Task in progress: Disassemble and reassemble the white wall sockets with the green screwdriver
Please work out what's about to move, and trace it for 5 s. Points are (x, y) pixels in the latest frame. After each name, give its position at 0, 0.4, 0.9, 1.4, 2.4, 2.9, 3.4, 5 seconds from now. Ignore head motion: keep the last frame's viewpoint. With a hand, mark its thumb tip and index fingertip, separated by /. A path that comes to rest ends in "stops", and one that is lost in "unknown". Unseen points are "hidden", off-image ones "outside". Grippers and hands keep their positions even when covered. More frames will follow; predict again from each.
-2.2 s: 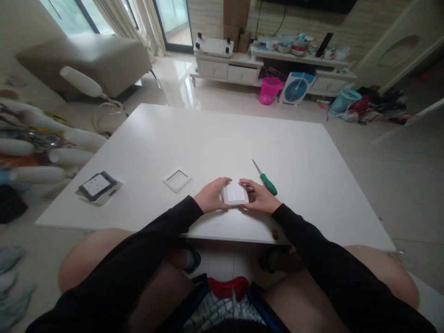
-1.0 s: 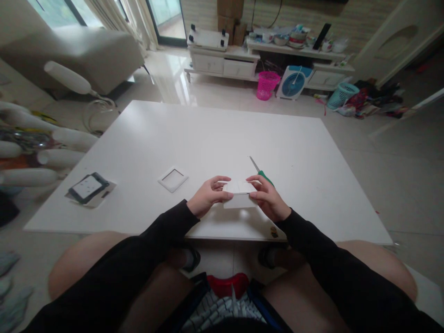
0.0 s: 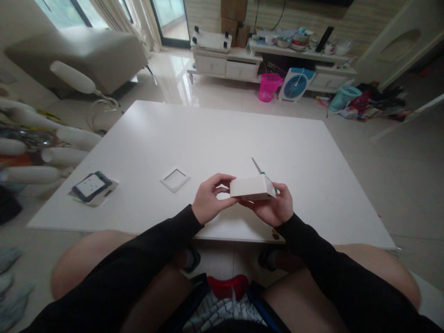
white wall switch box: (252, 189) (253, 194) (241, 199) (240, 201) (240, 200) (239, 200) (239, 200) (331, 174)
left hand: (241, 199)/(236, 180) (243, 202)/(237, 183) (234, 215)/(234, 188) (231, 213)/(233, 192) (234, 214)/(236, 190) (235, 216)/(236, 190) (236, 217)/(237, 192) (139, 169)/(120, 151)
right hand: (271, 180)/(248, 174) (272, 180)/(251, 181) (241, 214)/(241, 185) (241, 214)/(240, 192) (241, 215)/(238, 190) (240, 217)/(237, 190) (241, 218)/(237, 189) (328, 177)/(343, 169)

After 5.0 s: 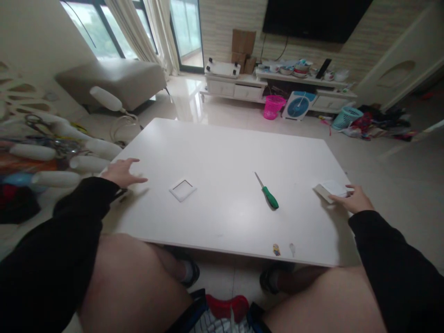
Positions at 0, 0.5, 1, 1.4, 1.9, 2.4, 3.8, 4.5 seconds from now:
white wall switch box: (331, 191) (330, 193) (330, 192) (330, 191) (323, 185) (307, 186) (310, 191) (310, 191)
black and white socket module: hidden (119, 187) (183, 181) (233, 205) (234, 207) (237, 207) (214, 186) (218, 173)
white socket back box: hidden (124, 196) (159, 204) (191, 210) (234, 219) (236, 220) (233, 210) (233, 210)
left hand: (152, 179)/(138, 162) (133, 191)/(121, 180) (194, 196)/(198, 175) (234, 218)/(239, 196) (233, 222)/(236, 198) (232, 219)/(235, 201) (215, 196)/(207, 183) (211, 170)/(220, 176)
right hand: (328, 194)/(343, 187) (329, 192)/(345, 185) (310, 184)/(314, 175) (266, 203)/(263, 196) (311, 188)/(324, 178) (314, 196)/(310, 177) (264, 218)/(255, 215) (263, 221)/(255, 218)

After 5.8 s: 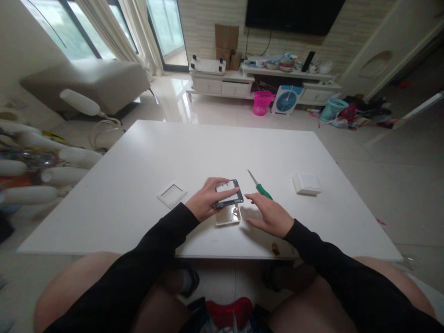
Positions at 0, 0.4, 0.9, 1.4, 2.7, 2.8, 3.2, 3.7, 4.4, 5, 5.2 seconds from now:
black and white socket module: (228, 193) (233, 204) (228, 195) (214, 184) (215, 185) (215, 186) (214, 186) (215, 186) (221, 195) (232, 212) (232, 209)
white socket back box: (228, 216) (228, 216) (228, 216) (227, 212) (252, 189) (259, 188) (257, 199) (253, 199) (234, 213) (242, 214) (234, 225)
left hand: (226, 202)/(236, 189) (236, 218)/(243, 192) (229, 211)/(229, 176) (222, 197)/(212, 173) (219, 198)/(212, 174) (219, 198)/(212, 174) (219, 198)/(211, 174) (219, 198)/(213, 174) (223, 210)/(223, 183) (233, 226)/(240, 201) (229, 225)/(237, 199)
right hand: (247, 219)/(242, 199) (242, 214)/(241, 197) (239, 218)/(240, 198) (236, 226)/(233, 196) (248, 200)/(253, 178) (255, 197)/(260, 174) (262, 210)/(256, 185) (261, 210)/(255, 189) (242, 224)/(236, 196) (238, 226)/(233, 199) (239, 222)/(237, 197)

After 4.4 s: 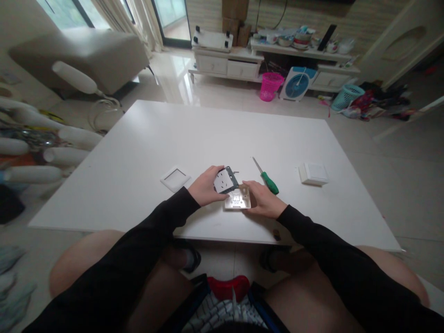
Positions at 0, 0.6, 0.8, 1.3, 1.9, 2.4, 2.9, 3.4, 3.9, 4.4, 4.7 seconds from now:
black and white socket module: (225, 180) (236, 198) (236, 195) (235, 197) (236, 197) (236, 198) (236, 197) (236, 197) (237, 193) (237, 194) (236, 198)
white socket back box: (237, 199) (246, 200) (238, 210) (236, 211) (236, 211) (235, 212) (236, 211) (235, 212) (236, 206) (237, 208) (236, 212)
left hand: (227, 195)/(227, 169) (236, 212)/(244, 187) (232, 210)/(241, 185) (227, 210)/(238, 187) (227, 210)/(237, 189) (227, 210)/(238, 188) (230, 213)/(234, 189) (231, 214)/(234, 192) (233, 205)/(238, 182) (231, 210)/(234, 188) (231, 213)/(233, 191)
right hand: (245, 211)/(240, 183) (241, 211)/(238, 185) (243, 208)/(241, 184) (243, 210)/(240, 187) (242, 211)/(238, 187) (242, 211)/(238, 186) (243, 210)/(238, 188) (243, 211)/(238, 189) (242, 206)/(238, 187) (244, 194)/(242, 183) (263, 182)/(263, 175)

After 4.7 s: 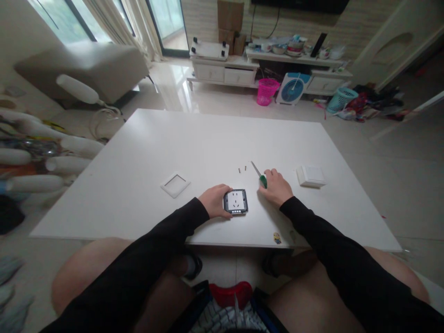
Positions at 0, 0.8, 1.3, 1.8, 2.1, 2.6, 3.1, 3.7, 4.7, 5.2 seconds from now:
green screwdriver: (262, 179) (267, 175) (269, 172) (262, 180) (259, 184) (259, 184) (259, 185) (260, 186) (271, 174) (285, 172)
small metal screw: (246, 168) (246, 168) (245, 161) (228, 171) (226, 175) (222, 175) (222, 177) (223, 178) (231, 182) (243, 185)
left hand: (231, 217)/(232, 195) (231, 217)/(233, 194) (235, 219)/(236, 183) (224, 180)/(225, 169) (228, 180)/(230, 176) (224, 178)/(225, 178) (223, 178)/(224, 178) (223, 180)/(225, 179) (234, 185)/(229, 178) (235, 214)/(233, 189)
right hand: (262, 185)/(262, 178) (274, 180)/(272, 179) (277, 178)/(274, 177) (275, 187)/(270, 185) (272, 191)/(266, 189) (273, 191)/(267, 189) (273, 192)/(267, 189) (274, 192)/(268, 190) (284, 170)/(290, 167) (297, 164)/(303, 161)

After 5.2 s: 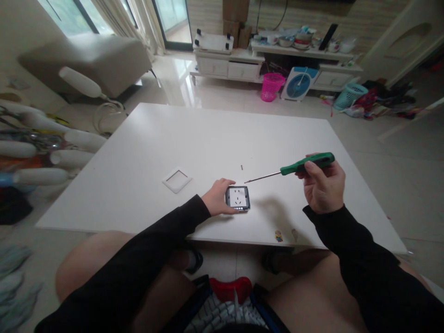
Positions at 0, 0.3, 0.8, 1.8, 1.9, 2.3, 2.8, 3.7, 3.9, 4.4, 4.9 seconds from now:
green screwdriver: (290, 169) (289, 173) (285, 185) (279, 186) (279, 186) (277, 188) (272, 185) (276, 176) stops
small metal screw: (246, 181) (250, 189) (253, 196) (253, 196) (252, 196) (254, 197) (254, 199) (253, 192) stops
right hand: (304, 162)/(309, 158) (299, 167)/(305, 160) (287, 183)/(296, 172) (280, 185)/(288, 175) (280, 185)/(288, 174) (276, 189)/(283, 176) (271, 183)/(276, 172) (281, 170)/(284, 163) (280, 171)/(284, 164) (276, 175)/(282, 165) (278, 176)/(285, 166)

